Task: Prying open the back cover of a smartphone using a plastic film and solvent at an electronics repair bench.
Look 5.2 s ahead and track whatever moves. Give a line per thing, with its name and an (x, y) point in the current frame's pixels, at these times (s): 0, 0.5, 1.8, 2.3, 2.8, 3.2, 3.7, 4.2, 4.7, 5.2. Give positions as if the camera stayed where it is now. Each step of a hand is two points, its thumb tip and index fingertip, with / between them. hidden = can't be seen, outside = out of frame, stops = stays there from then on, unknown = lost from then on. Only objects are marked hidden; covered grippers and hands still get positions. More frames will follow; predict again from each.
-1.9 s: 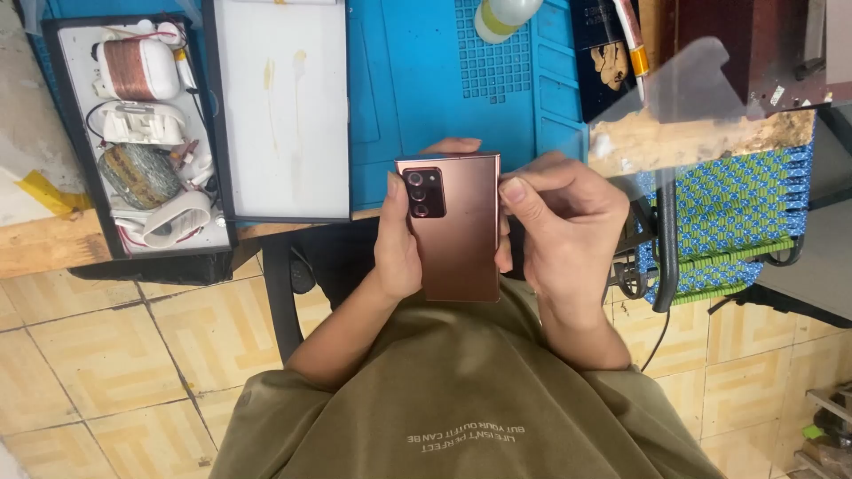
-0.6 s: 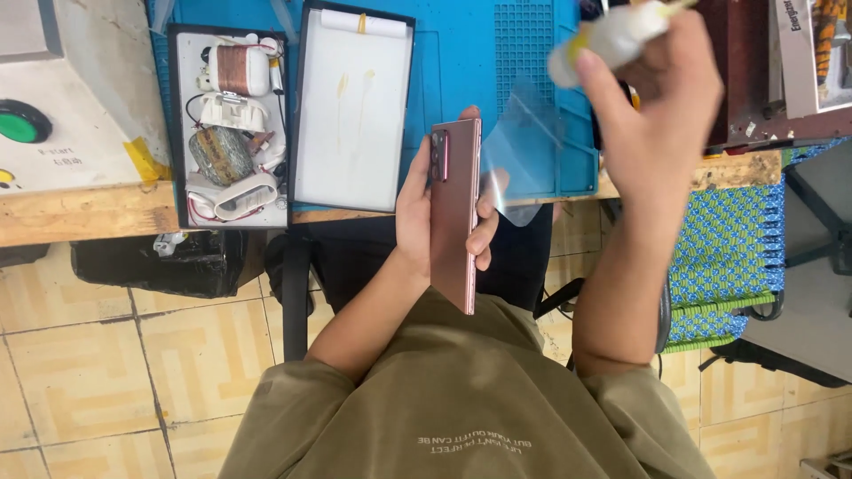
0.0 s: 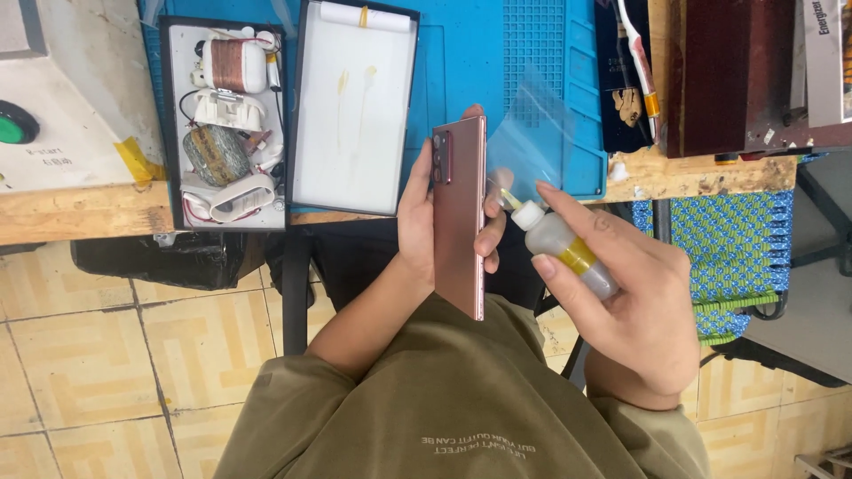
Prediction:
bronze smartphone: (459, 216) (462, 216) (463, 224) (478, 223) (486, 220) (489, 218) (486, 212) (489, 210) stops
clear plastic film: (530, 144) (529, 150) (549, 174) (617, 152) (651, 170) (656, 166) (634, 153) (625, 145) (625, 140) (632, 136)
small solvent bottle with yellow band: (567, 249) (573, 246) (535, 37) stops
left hand: (428, 145)/(479, 111) (429, 143)/(481, 111) (430, 153)/(495, 136) (443, 155)/(518, 147) (446, 154)/(510, 142) (445, 155)/(504, 147) (442, 156)/(504, 147) (444, 158)/(509, 145) stops
right hand: (541, 258)/(548, 193) (547, 253)/(549, 196) (541, 223)/(522, 211) (537, 205)/(546, 205) (536, 202)/(543, 209) (536, 196)/(542, 201) (536, 186)/(538, 200) (539, 178)/(539, 197) (541, 171)/(540, 195) (544, 169)/(542, 192)

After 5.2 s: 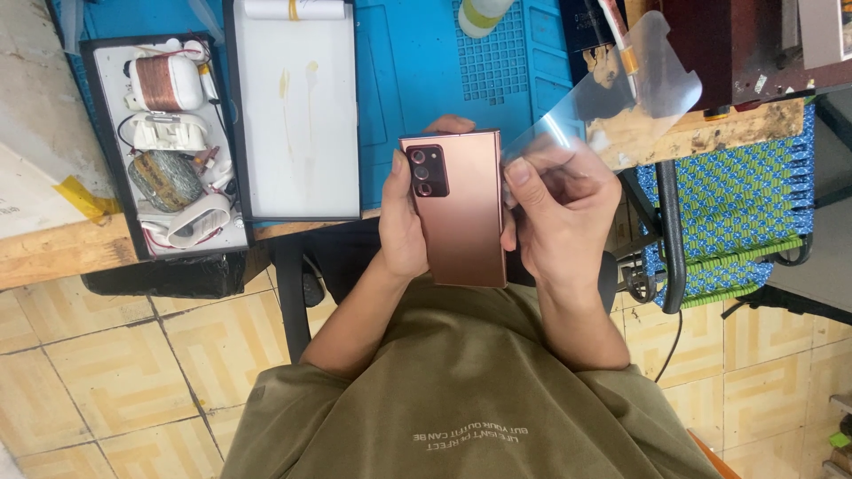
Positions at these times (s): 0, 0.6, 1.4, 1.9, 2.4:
clear plastic film: (607, 109) (619, 95) (637, 103) (643, 158) (624, 113)
right hand: (515, 157)/(516, 181) (506, 161)/(515, 160) (515, 151)/(519, 160) (518, 171)/(521, 181) (523, 159)/(520, 174)

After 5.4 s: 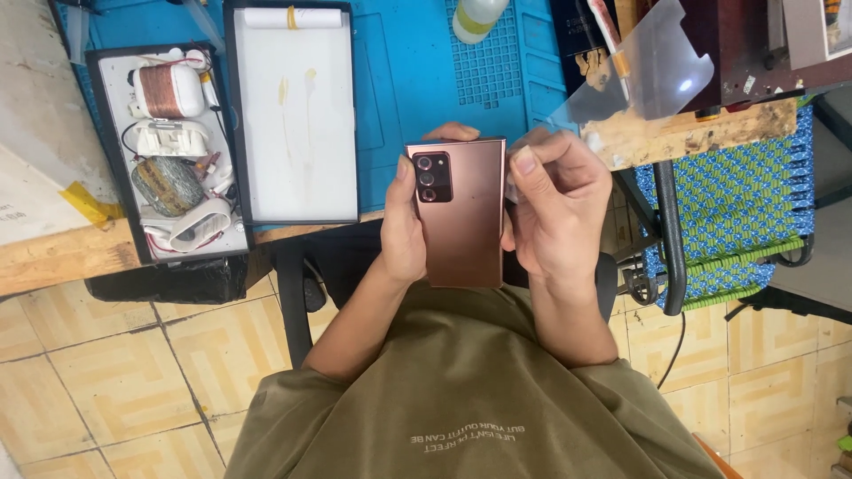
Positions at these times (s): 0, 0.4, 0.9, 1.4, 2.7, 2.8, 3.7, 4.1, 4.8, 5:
bronze smartphone: (459, 212) (461, 210) (432, 231) (435, 219) (437, 216) (436, 217) (443, 226) (435, 225) (448, 234) (455, 240)
clear plastic film: (619, 96) (624, 92) (515, 119) (508, 118) (488, 122) (489, 124) (495, 126) (495, 131) (606, 158) (615, 157)
small solvent bottle with yellow band: (478, 15) (478, 15) (478, 15) outside (521, 251) (521, 249) (506, 3) (485, 33) stops
left hand: (408, 166)/(477, 143) (407, 165)/(474, 141) (382, 161)/(422, 146) (384, 155)/(444, 124) (379, 157)/(457, 164) (379, 158)/(456, 157) (385, 162)/(436, 115) (379, 157)/(433, 129) (401, 173)/(481, 145) (401, 183)/(484, 151)
right hand: (527, 149)/(524, 171) (532, 146)/(527, 167) (684, 78)/(582, 40) (504, 7)/outside (512, 254)/(509, 191) (509, 250)/(510, 188) (493, 37)/outside (653, 180)/(564, 210) (488, 209)/(503, 191) (493, 193)/(507, 187)

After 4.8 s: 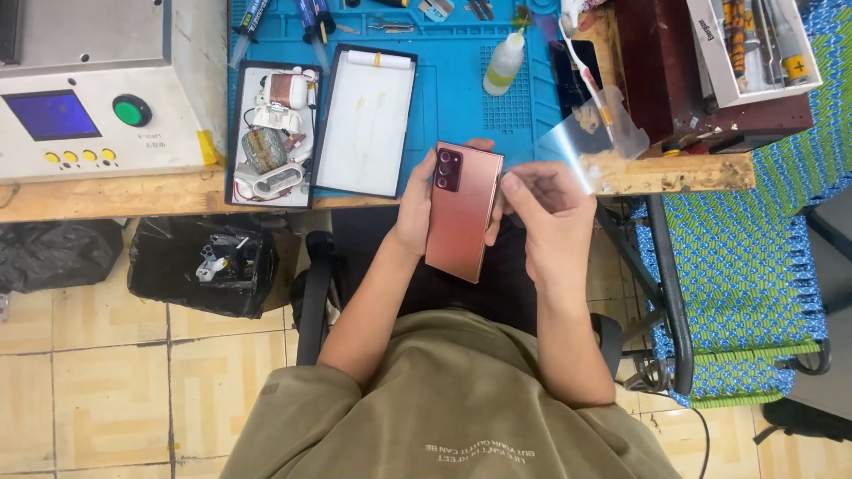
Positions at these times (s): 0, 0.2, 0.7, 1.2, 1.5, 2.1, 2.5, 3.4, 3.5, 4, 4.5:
bronze smartphone: (462, 210) (467, 211) (466, 198) (469, 192) (470, 194) (469, 195) (468, 196) (471, 202) stops
right hand: (494, 181)/(507, 169) (500, 168)/(510, 167) (507, 171)/(511, 179) (518, 157)/(516, 167) (520, 157)/(518, 166) (520, 153)/(517, 165) (521, 150)/(516, 162) (517, 165)/(515, 172) stops

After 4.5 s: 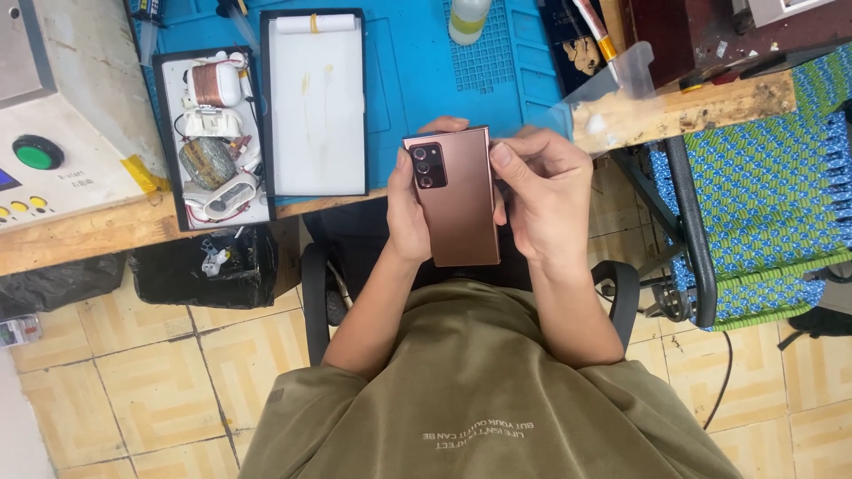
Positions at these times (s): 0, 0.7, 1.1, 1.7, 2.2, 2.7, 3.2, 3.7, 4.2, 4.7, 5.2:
bronze smartphone: (454, 197) (452, 196) (453, 195) (454, 200) (458, 194) (458, 194) (458, 194) (457, 192) (457, 193) (456, 195) (427, 210)
clear plastic film: (583, 106) (569, 91) (572, 82) (584, 108) (585, 92) (590, 98) (592, 96) (592, 90) (592, 87) (592, 87) (479, 129)
left hand: (408, 156)/(472, 133) (403, 149)/(468, 127) (407, 157)/(472, 128) (403, 156)/(467, 131) (409, 154)/(472, 128) (412, 151)/(474, 127) (405, 148)/(471, 126) (411, 149)/(474, 125) (413, 152)/(478, 129) (405, 151)/(469, 127) (390, 141)/(428, 123)
right hand: (496, 145)/(497, 149) (501, 134)/(504, 139) (499, 132)/(503, 137) (497, 145)/(499, 157) (511, 143)/(503, 148) (507, 141)/(506, 140) (505, 131)/(506, 135) (504, 130)/(505, 133) (505, 129)/(505, 133) (501, 125)/(501, 130) (503, 38)/outside

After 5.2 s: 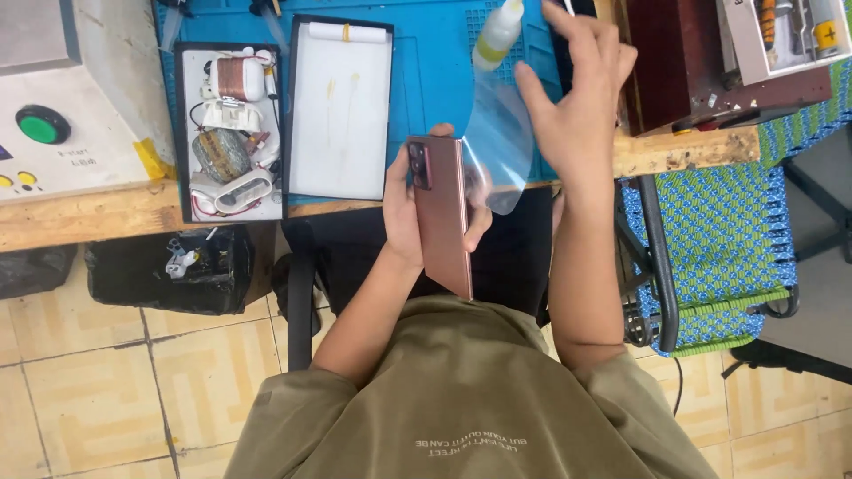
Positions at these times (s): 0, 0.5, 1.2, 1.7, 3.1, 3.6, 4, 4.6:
clear plastic film: (498, 144) (497, 123) (499, 121) (498, 114) (498, 114) (497, 111) (503, 113) (492, 128)
small solvent bottle with yellow band: (497, 37) (632, 95) (531, 210) (537, 208) (546, 196) (546, 190) (572, 140) (515, 40)
left hand: (410, 147)/(451, 134) (408, 148)/(464, 130) (409, 146)/(463, 132) (408, 147)/(461, 128) (409, 144)/(465, 128) (409, 144)/(466, 128) (412, 144)/(467, 117) (411, 141)/(451, 111)
right hand: (524, 65)/(547, 10) (611, 112)/(639, 76) (518, 213)/(517, 170) (526, 208)/(520, 171) (545, 185)/(529, 167) (544, 170)/(527, 160) (575, 136)/(567, 88) (511, 66)/outside

